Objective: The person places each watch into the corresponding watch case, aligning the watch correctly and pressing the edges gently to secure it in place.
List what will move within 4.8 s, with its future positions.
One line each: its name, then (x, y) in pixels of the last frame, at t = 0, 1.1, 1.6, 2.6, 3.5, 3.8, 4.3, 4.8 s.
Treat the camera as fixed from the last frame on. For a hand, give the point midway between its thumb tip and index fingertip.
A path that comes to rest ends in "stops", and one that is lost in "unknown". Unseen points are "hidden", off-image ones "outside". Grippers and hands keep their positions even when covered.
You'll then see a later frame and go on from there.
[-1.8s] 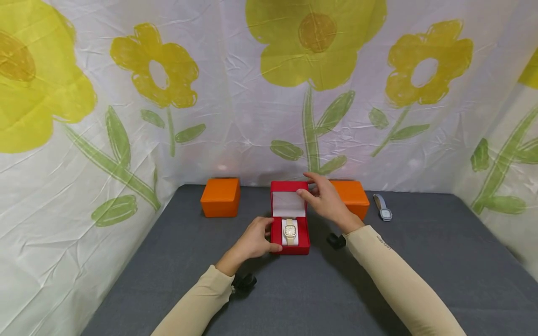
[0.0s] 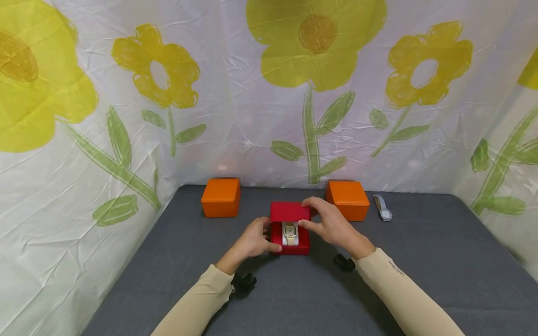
red watch box: (290, 228) (291, 228) (290, 229) (291, 229) (290, 223) (289, 217) (286, 205) (285, 199)
left hand: (273, 234) (272, 226) (272, 227) (270, 228) (271, 221) (271, 214) (270, 202) (269, 196)
right hand: (295, 215) (295, 232) (295, 236) (299, 229) (298, 221) (297, 215) (294, 202) (293, 195)

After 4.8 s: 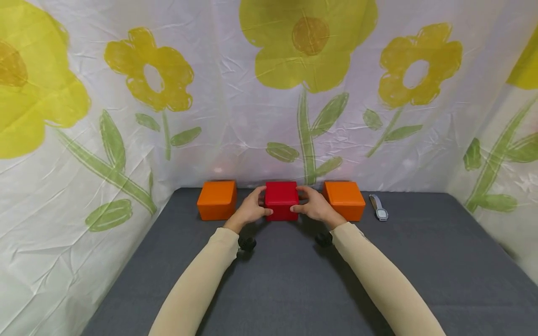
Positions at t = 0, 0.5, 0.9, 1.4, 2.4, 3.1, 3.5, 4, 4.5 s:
left hand: (265, 198) (265, 198) (265, 203) (275, 205) (320, 208) (322, 200) (327, 199) stops
right hand: (289, 197) (289, 197) (293, 201) (306, 211) (340, 198) (349, 195) (349, 197) stops

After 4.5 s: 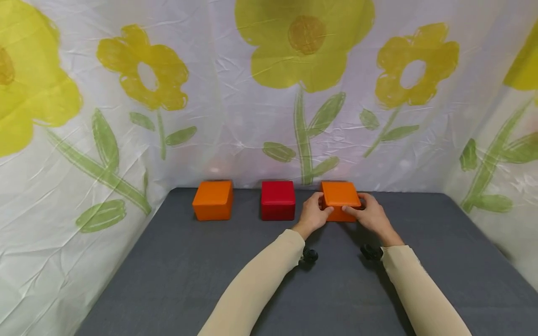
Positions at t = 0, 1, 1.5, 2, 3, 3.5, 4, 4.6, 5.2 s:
orange watch box: (340, 201) (340, 211) (339, 217) stops
left hand: (324, 201) (321, 210) (319, 216) (317, 224) stops
right hand: (346, 200) (346, 213) (346, 220) (345, 224) (339, 223) (336, 226) (337, 226) (340, 218) (341, 197)

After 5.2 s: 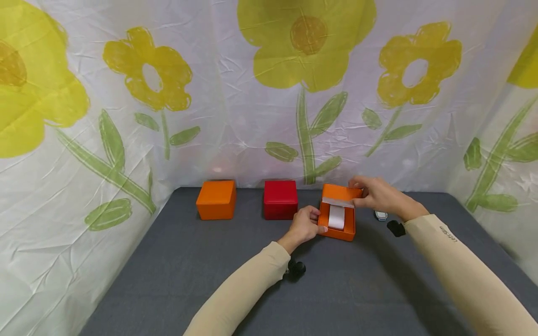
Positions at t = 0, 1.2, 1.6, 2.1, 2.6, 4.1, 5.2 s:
left hand: (318, 221) (318, 221) (319, 222) (318, 220) (321, 217) (332, 214) (332, 215)
right hand: (343, 196) (346, 178) (346, 178) (351, 179) (358, 193) (373, 210) (372, 211)

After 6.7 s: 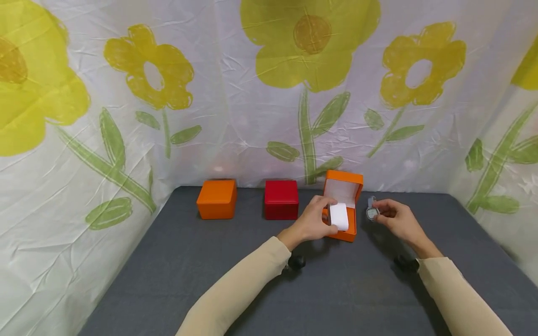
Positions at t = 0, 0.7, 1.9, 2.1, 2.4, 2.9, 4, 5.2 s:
gray-blue wristwatch: (372, 211) (359, 223) (337, 226) (335, 225) (334, 219) stops
white watch cushion: (339, 217) (337, 223) (328, 223) (327, 223) (325, 219) stops
left hand: (332, 215) (330, 220) (320, 221) (319, 219) (316, 216) stops
right hand: (367, 211) (355, 222) (336, 225) (334, 223) (328, 222) stops

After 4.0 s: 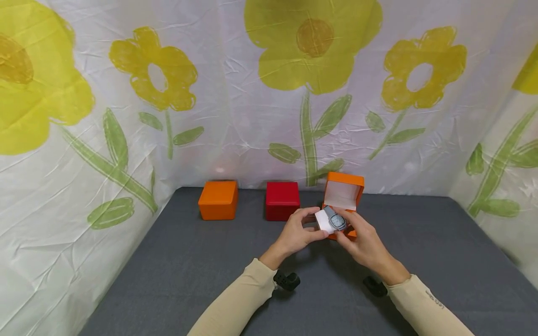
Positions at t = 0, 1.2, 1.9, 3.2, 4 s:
gray-blue wristwatch: (335, 219) (335, 217) (332, 221) (334, 232) (334, 236)

